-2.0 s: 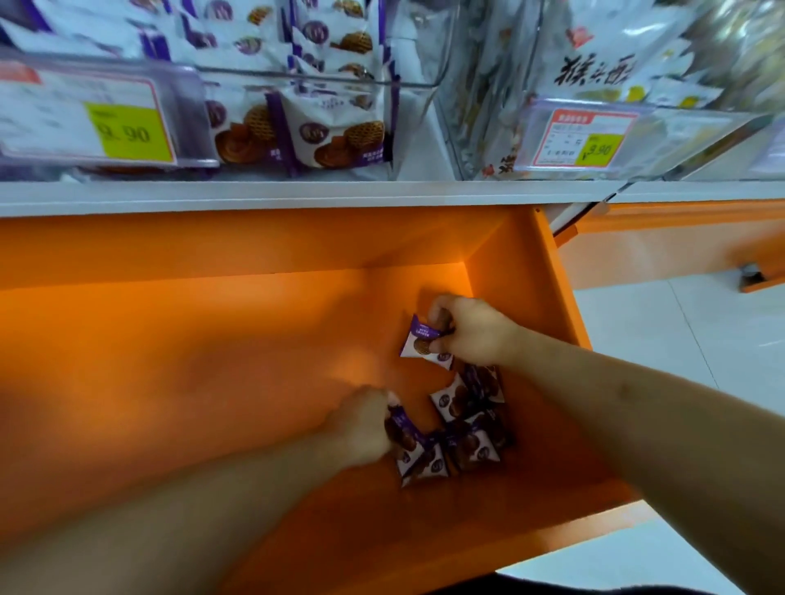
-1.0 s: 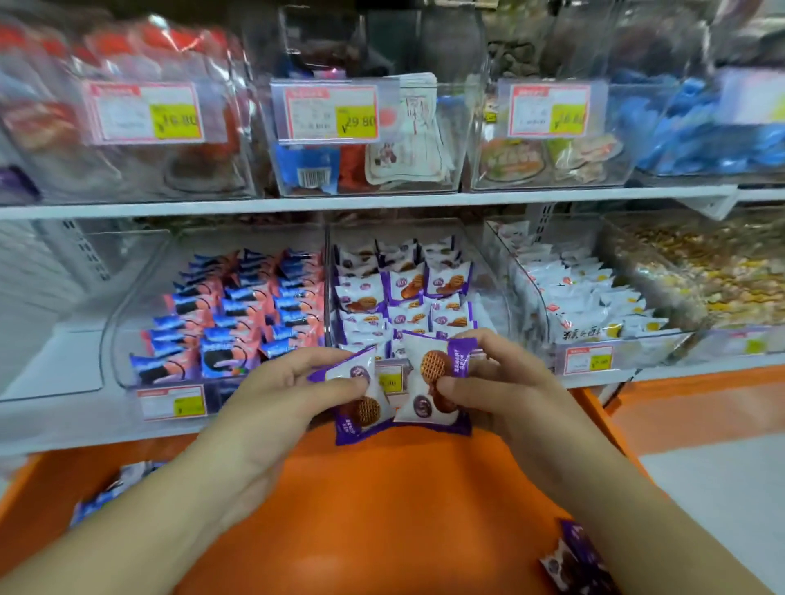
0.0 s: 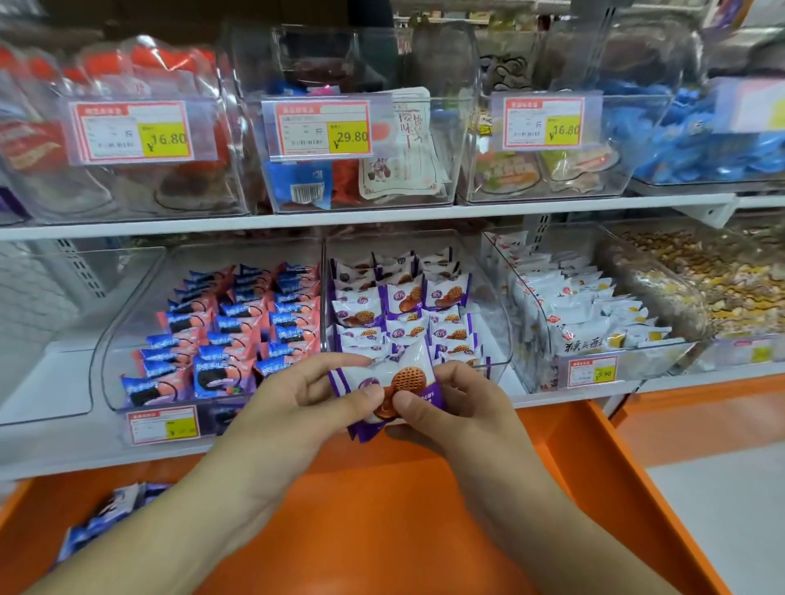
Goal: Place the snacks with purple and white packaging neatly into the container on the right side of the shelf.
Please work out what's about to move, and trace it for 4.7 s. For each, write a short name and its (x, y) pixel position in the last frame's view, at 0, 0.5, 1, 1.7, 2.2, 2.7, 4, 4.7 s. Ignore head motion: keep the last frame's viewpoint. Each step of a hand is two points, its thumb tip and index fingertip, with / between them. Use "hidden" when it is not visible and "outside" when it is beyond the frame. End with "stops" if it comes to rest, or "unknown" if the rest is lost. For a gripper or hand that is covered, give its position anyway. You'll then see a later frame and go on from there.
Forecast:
purple and white snack packet: (399, 386) (440, 325) (460, 310) (458, 308) (458, 313) (458, 315) hidden (457, 321)
purple and white snack packet: (356, 395) (406, 317) (453, 293) (454, 293) (458, 294) (456, 297) hidden (455, 299)
purple and white snack packet: hidden hidden hidden hidden hidden hidden (562, 578) (452, 441)
left hand: (381, 403)/(374, 367) (448, 335)/(434, 308) (467, 314)/(456, 278) (468, 320)/(452, 287) (459, 311)/(455, 291) (461, 317)/(453, 288) outside/(514, 588) (365, 465)/(366, 430)
right hand: (398, 399)/(412, 394) (484, 344)/(497, 306) (495, 349)/(496, 309) (503, 358)/(494, 322) (501, 356)/(491, 310) (506, 355)/(495, 316) (577, 590)/(555, 567) (455, 459)/(439, 410)

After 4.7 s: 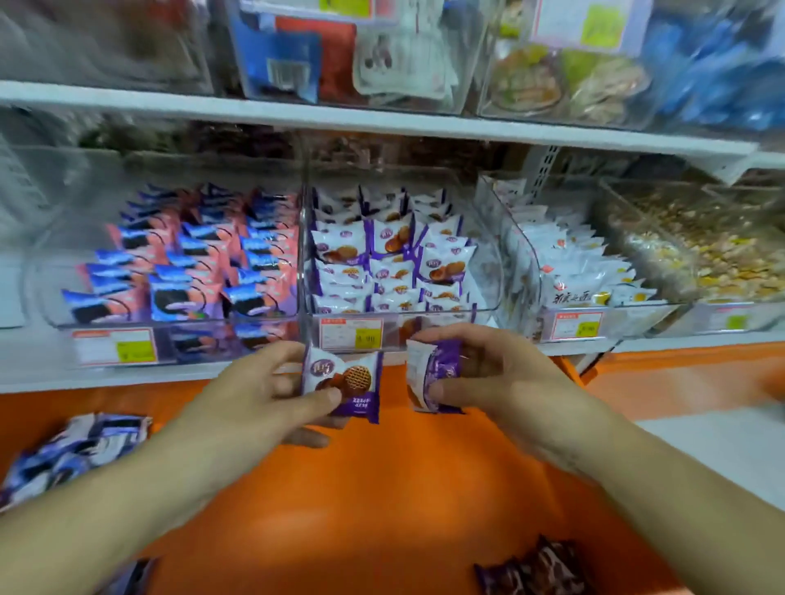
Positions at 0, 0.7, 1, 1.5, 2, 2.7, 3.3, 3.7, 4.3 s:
purple and white snack packet: (343, 383) (183, 285) (224, 284) (270, 304) (377, 242) (393, 234) (400, 239) (401, 235) (397, 242)
purple and white snack packet: (434, 375) (261, 300) (304, 301) (325, 312) (394, 264) (393, 252) (400, 257) stops
left hand: (337, 397)/(340, 363) (212, 305)/(224, 279) (248, 319)/(256, 281) (311, 332)/(311, 300) (410, 282)/(402, 236) (406, 261)/(401, 224) (414, 253)/(407, 233) (413, 259)/(413, 227) (462, 489)/(463, 466)
right hand: (434, 396)/(421, 347) (240, 347)/(224, 240) (298, 325)/(313, 258) (320, 342)/(347, 279) (434, 276)/(444, 209) (490, 291)/(490, 233) (490, 287)/(494, 231) (489, 288)/(490, 238) (522, 466)/(500, 439)

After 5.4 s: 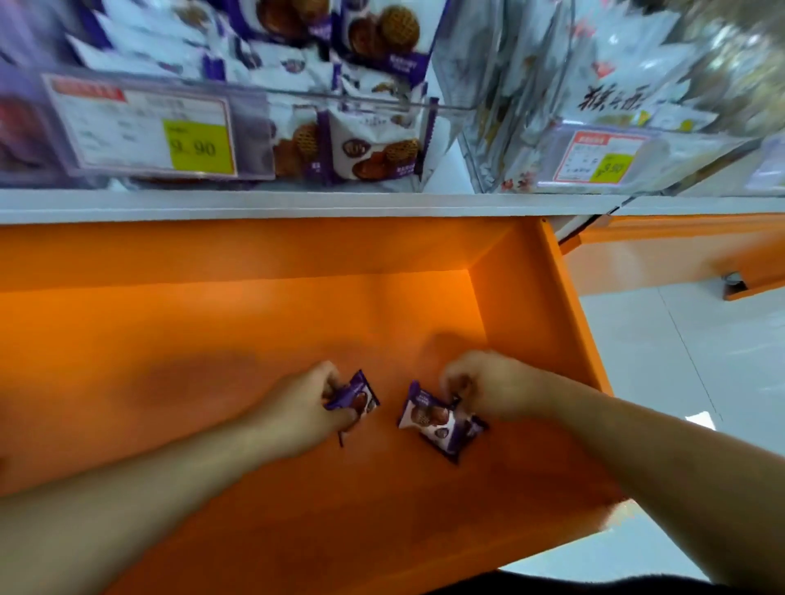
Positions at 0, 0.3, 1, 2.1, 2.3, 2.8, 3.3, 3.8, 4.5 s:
purple and white snack packet: (353, 399) (243, 347) hidden hidden hidden hidden hidden hidden outside
purple and white snack packet: (429, 417) (335, 343) hidden hidden hidden outside outside outside outside
purple and white snack packet: (464, 434) (375, 394) outside outside stops
left hand: (359, 415)/(346, 394) (271, 330)/(273, 270) unknown
right hand: (461, 409)/(446, 401) (368, 346)/(362, 329) unknown

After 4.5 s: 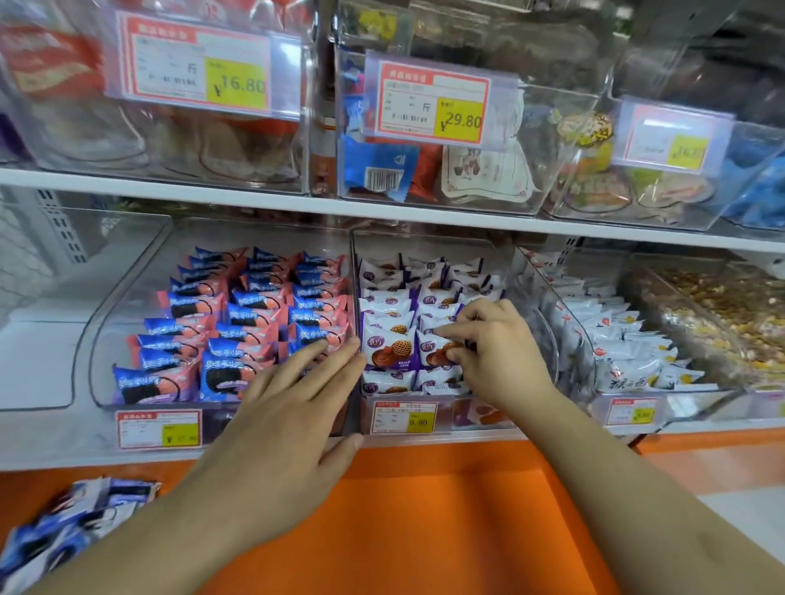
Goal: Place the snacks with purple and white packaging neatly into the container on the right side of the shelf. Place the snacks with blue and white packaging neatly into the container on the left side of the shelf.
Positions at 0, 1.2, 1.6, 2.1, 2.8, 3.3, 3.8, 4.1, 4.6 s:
blue and white cookie packet: hidden outside (114, 573) (135, 587) outside outside outside (11, 293) (21, 291)
blue and white cookie packet: hidden hidden hidden (58, 568) outside outside outside outside outside
left hand: (373, 424)/(366, 331) outside outside/(84, 518) (72, 587)/(67, 541) outside outside outside outside outside
right hand: (454, 350)/(439, 329) outside outside/(135, 533) outside/(151, 580) outside outside outside (11, 294)/(4, 278) (20, 280)/(22, 278)

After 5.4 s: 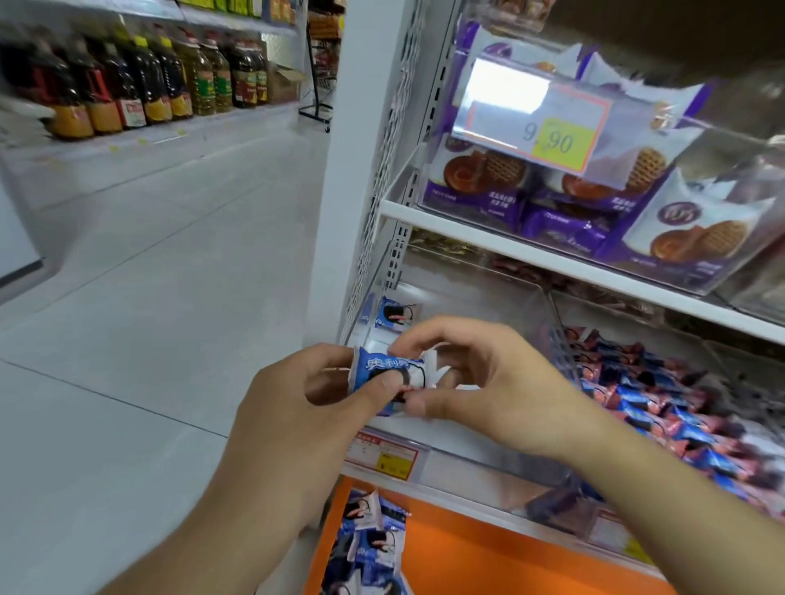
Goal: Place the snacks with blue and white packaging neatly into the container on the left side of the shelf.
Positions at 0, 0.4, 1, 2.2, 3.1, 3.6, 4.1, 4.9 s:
blue and white cookie packet: (392, 378) (446, 334) (434, 325) (440, 327) stops
blue and white cookie packet: hidden hidden hidden outside (491, 545) (498, 371) (489, 340) hidden
blue and white cookie packet: hidden hidden hidden hidden (523, 569) (620, 429) (643, 425) (562, 396)
left hand: (395, 367)/(376, 352) (390, 403)/(363, 304) (355, 437)/(356, 363) outside/(349, 527) outside/(500, 513) (497, 388)/(494, 358) (488, 344)/(483, 327) (603, 418)/(595, 381)
right hand: (407, 401)/(399, 354) (453, 343)/(455, 328) (441, 329)/(441, 312) outside outside/(534, 491) (620, 465)/(663, 384) (642, 444)/(680, 373) (646, 381)/(606, 393)

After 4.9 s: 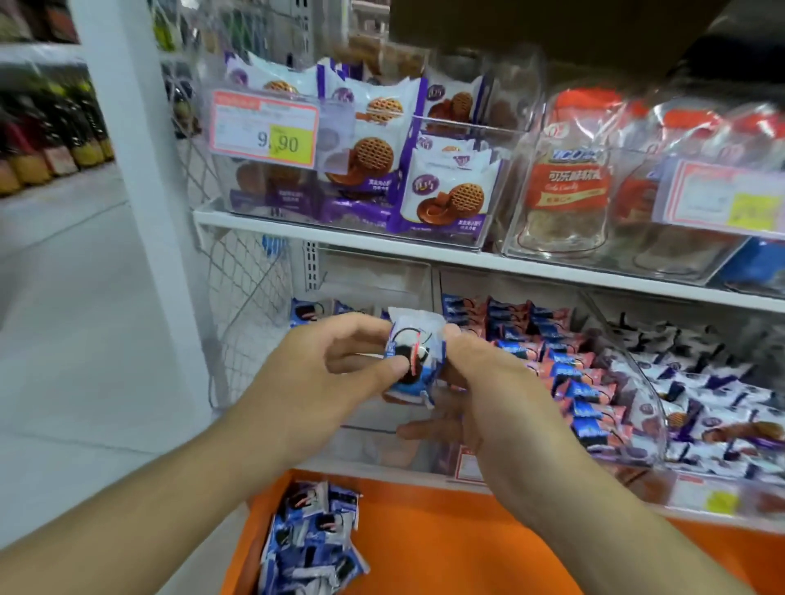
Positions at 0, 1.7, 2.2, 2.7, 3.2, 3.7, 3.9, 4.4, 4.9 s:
blue and white cookie packet: (415, 356) (389, 336) (389, 336) (389, 336) (389, 336) (389, 336) (389, 336) (389, 336) hidden
blue and white cookie packet: hidden hidden (305, 527) (318, 555) (370, 537) (314, 511) (286, 466) (302, 321) (232, 322)
blue and white cookie packet: hidden hidden hidden hidden (294, 521) (250, 497) (219, 445) (211, 413) (218, 408)
left hand: (404, 364)/(403, 336) (319, 502)/(330, 484) unknown
right hand: (444, 328)/(411, 344) (376, 544)/(356, 502) (303, 554)/(307, 490) (318, 570)/(308, 539) (346, 576)/(364, 468) (304, 557)/(303, 475) (291, 488)/(282, 439) (309, 327)/(312, 314) (253, 348)/(235, 333)

